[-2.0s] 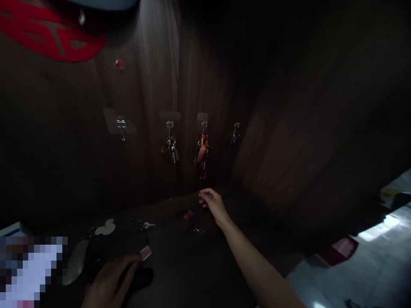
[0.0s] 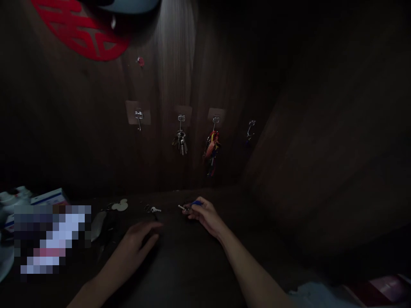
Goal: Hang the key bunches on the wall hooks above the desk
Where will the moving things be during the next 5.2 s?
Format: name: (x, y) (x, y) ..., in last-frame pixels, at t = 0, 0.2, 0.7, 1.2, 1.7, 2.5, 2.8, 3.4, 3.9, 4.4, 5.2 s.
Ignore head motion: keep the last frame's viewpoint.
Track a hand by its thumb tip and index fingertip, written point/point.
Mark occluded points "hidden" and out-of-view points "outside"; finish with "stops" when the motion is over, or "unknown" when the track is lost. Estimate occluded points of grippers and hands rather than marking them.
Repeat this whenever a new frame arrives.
key bunch with blue fob: (191, 206) (185, 212) (177, 210) (177, 213) (202, 198) (254, 147) (249, 148) (246, 145) stops
silver key with pinkish-red tag: (153, 214) (153, 214) (153, 214) (153, 214) (153, 214) (153, 214) (153, 214) (153, 214) (153, 214) (153, 214) (167, 219)
key bunch with red tag: (192, 206) (192, 206) (192, 206) (192, 206) (192, 206) (192, 206) (192, 206) (192, 206) (192, 206) (191, 207) (205, 200)
left hand: (158, 234)/(164, 225) (169, 220)/(173, 208) (171, 205)/(172, 208) (174, 209)/(172, 216) (173, 217)/(176, 219) (182, 232)/(189, 232) (183, 232)/(189, 232) (182, 233)/(188, 233) (180, 234)/(187, 234) (168, 220)/(173, 220) (158, 220)/(166, 218)
right hand: (191, 205)/(195, 206) (187, 211)/(192, 210) (185, 209)/(184, 211) (173, 218)/(175, 217) (203, 191)/(199, 194) (254, 137)/(253, 141) (250, 139)/(249, 143) (241, 160)/(238, 160) (209, 189)/(209, 189) (195, 207)/(189, 210) (207, 199)/(201, 198)

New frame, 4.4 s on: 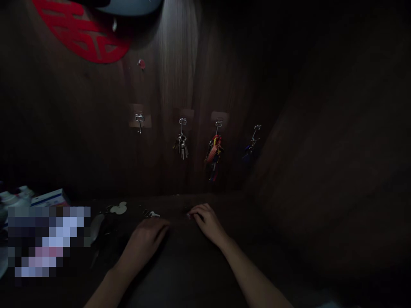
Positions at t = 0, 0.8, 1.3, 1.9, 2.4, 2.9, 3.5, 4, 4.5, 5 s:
silver key with pinkish-red tag: (151, 215) (165, 227) (176, 236) (172, 231) (174, 234) (173, 236) (176, 232) (229, 196) (257, 160) (254, 162)
key bunch with red tag: (191, 214) (206, 207) (208, 208) stops
left hand: (165, 228)/(171, 227) (156, 227)/(164, 225) (159, 230)/(174, 211) (162, 229)/(171, 221) (168, 231)/(176, 227) (171, 228)/(175, 222) (168, 224)/(172, 218) (168, 232)/(174, 229) stops
right hand: (194, 214)/(188, 217) (208, 206)/(202, 205) (193, 214)/(189, 213) (183, 226)/(179, 224) (182, 228)/(179, 225) (178, 226)/(177, 229) (181, 220)/(180, 220) (228, 183)/(229, 184) (259, 143)/(261, 146) (254, 149)/(255, 152)

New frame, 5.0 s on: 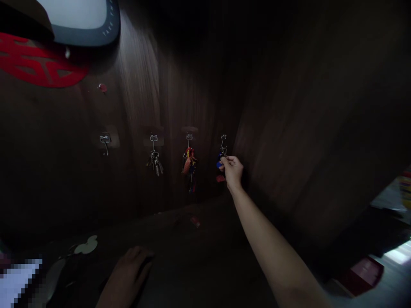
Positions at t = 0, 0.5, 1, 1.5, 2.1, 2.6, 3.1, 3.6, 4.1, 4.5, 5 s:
key bunch with red tag: (195, 222) (195, 222) (195, 222) (183, 224) (160, 253) (155, 251) (157, 255) (160, 246) (161, 251) (159, 250) (178, 234)
left hand: (150, 262)/(156, 256) (148, 262)/(156, 257) (149, 263)/(155, 257) (148, 262)/(156, 257) (150, 257)/(156, 251) (146, 247)/(150, 246) (152, 247)/(160, 242) (159, 254)/(161, 241) (156, 248)/(158, 259) (155, 247)/(159, 254) (159, 253)/(166, 250)
right hand: (222, 157)/(224, 159) (218, 175)/(221, 173) (200, 204)/(199, 204) (180, 228)/(175, 221) (162, 253)/(157, 258) (157, 248)/(153, 245) (158, 249)/(152, 250) (165, 233)/(166, 235) (166, 232)/(166, 231) (166, 234)/(165, 233) (184, 210)/(184, 211)

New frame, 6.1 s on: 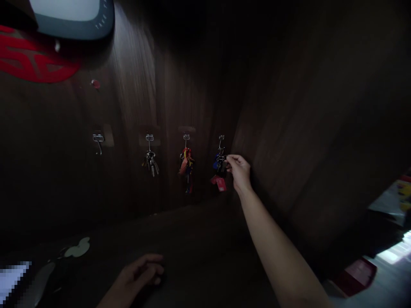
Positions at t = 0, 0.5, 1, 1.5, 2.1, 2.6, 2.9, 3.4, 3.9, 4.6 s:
key bunch with red tag: (222, 175) (220, 166) (218, 169) (221, 168) (220, 168) (221, 168) (221, 168) (221, 169) (217, 171) (217, 171)
left hand: (157, 263)/(163, 261) (159, 265)/(164, 262) (159, 265)/(164, 262) (160, 265)/(164, 262) (160, 267)/(164, 262) (160, 269)/(164, 261) (160, 271)/(163, 262) (159, 274)/(163, 264) (148, 259)/(152, 256) (76, 247)/(78, 239)
right hand: (227, 156)/(228, 158) (224, 148)/(225, 150) (224, 156)/(224, 156) (222, 159)/(226, 155) (223, 159)/(229, 152) (222, 160)/(229, 147) (221, 159)/(229, 148) (220, 162)/(227, 151) (223, 173)/(225, 166) (161, 238)/(154, 238)

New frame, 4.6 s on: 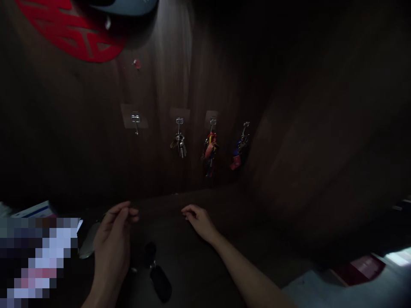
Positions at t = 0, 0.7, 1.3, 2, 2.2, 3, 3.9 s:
key bunch with black car fob: (157, 273) (151, 275) (148, 238) (146, 236) (140, 227) (138, 216) (137, 143)
left hand: (129, 208)/(128, 204) (136, 288)/(152, 269) (147, 247)/(153, 231) (144, 223)/(146, 227) (141, 217)/(141, 223) (127, 208)/(135, 202) (139, 136)/(134, 131)
right hand: (187, 212)/(181, 212) (183, 218)/(178, 222) (183, 220)/(177, 223) (182, 217)/(177, 220) (171, 219)/(166, 218) (154, 218)/(150, 219) (151, 231)/(148, 233)

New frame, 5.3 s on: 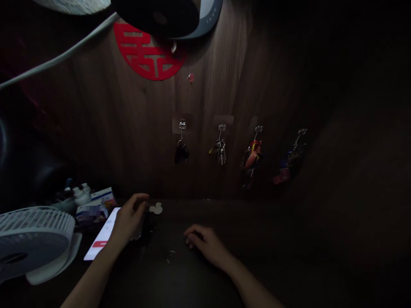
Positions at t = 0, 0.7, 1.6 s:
black-headed key bunch: (147, 231) (154, 242) (177, 242)
left hand: (146, 201)/(149, 197) (155, 231)/(160, 229) (160, 266)/(161, 258)

